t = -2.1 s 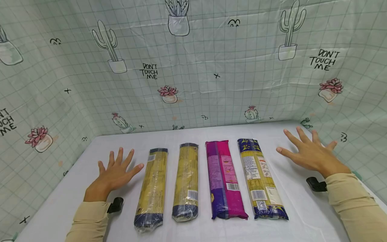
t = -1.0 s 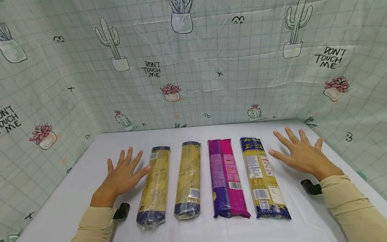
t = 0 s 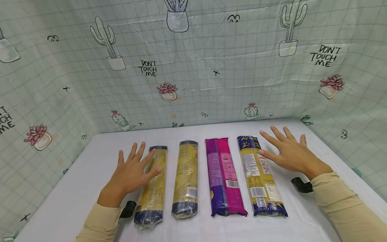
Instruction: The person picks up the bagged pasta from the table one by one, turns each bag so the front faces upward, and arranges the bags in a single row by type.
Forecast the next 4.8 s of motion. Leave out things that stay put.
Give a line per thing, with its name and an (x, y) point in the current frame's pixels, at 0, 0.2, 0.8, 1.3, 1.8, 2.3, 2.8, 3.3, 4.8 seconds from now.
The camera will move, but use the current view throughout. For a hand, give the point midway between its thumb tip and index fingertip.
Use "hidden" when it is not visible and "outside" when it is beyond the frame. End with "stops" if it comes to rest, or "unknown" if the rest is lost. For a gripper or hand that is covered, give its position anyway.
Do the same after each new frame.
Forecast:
left hand: (160, 159) (163, 160) (170, 162) (186, 168) (204, 173) (221, 177) (236, 181) (246, 183) (252, 187)
right hand: (262, 141) (258, 142) (253, 145) (254, 149) (253, 150) (254, 152) (249, 159) (248, 160) (254, 154)

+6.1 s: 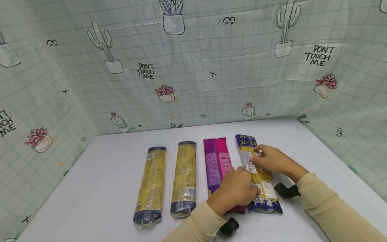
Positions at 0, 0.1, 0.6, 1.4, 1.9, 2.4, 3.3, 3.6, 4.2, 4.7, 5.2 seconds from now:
yellow and navy spaghetti bag: (257, 171) (257, 171) (256, 169) (251, 161) (252, 157) (255, 152) (254, 148) (255, 150) (254, 149) (252, 148) (251, 149)
left hand: (255, 189) (255, 188) (254, 179) (250, 166) (260, 168) (262, 167) (253, 165) (255, 166) (251, 166) (249, 165) (247, 165)
right hand: (252, 153) (251, 153) (251, 151) (251, 146) (251, 141) (255, 138) (254, 134) (255, 133) (254, 135) (250, 138) (248, 141)

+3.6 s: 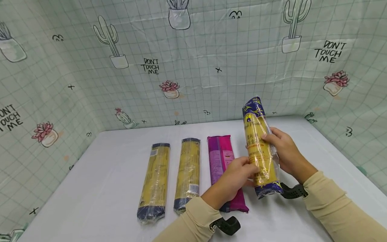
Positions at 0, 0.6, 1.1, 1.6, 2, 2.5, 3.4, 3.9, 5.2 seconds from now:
left hand: (261, 164) (257, 164) (254, 164) (252, 163) (251, 163) (256, 164) (257, 170) (256, 165) (266, 163)
right hand: (261, 131) (260, 133) (255, 136) (254, 140) (253, 139) (255, 139) (260, 135) (258, 139) (269, 138)

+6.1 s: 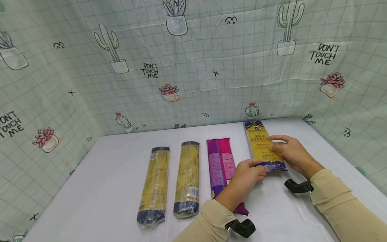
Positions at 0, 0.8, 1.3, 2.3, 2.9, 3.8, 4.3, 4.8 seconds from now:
left hand: (266, 163) (269, 171) (265, 176) (224, 161) (214, 158) (213, 163) stops
right hand: (269, 141) (272, 142) (271, 140) (245, 151) (238, 158) (232, 163) (234, 161) (232, 158)

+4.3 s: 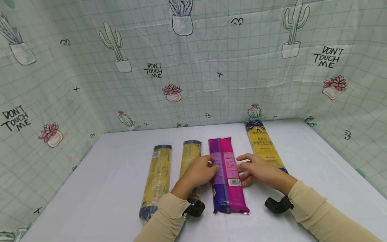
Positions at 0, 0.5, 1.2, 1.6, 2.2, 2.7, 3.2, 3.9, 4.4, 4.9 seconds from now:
left hand: (217, 163) (219, 164) (224, 164) (224, 166) (220, 171) (219, 168) (222, 166) (225, 164) (225, 162) (231, 165)
right hand: (238, 161) (237, 158) (236, 152) (234, 156) (232, 158) (234, 160) (233, 163) (234, 159) (235, 157) (237, 154)

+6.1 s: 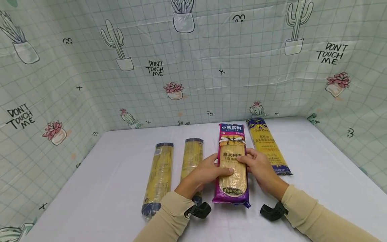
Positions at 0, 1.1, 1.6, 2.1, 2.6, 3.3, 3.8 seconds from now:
pink and purple pasta bag: (232, 163) (229, 156) (233, 153) (237, 151) (233, 148) (229, 146) (230, 145)
left hand: (231, 162) (226, 153) (227, 158) (230, 162) (226, 156) stops

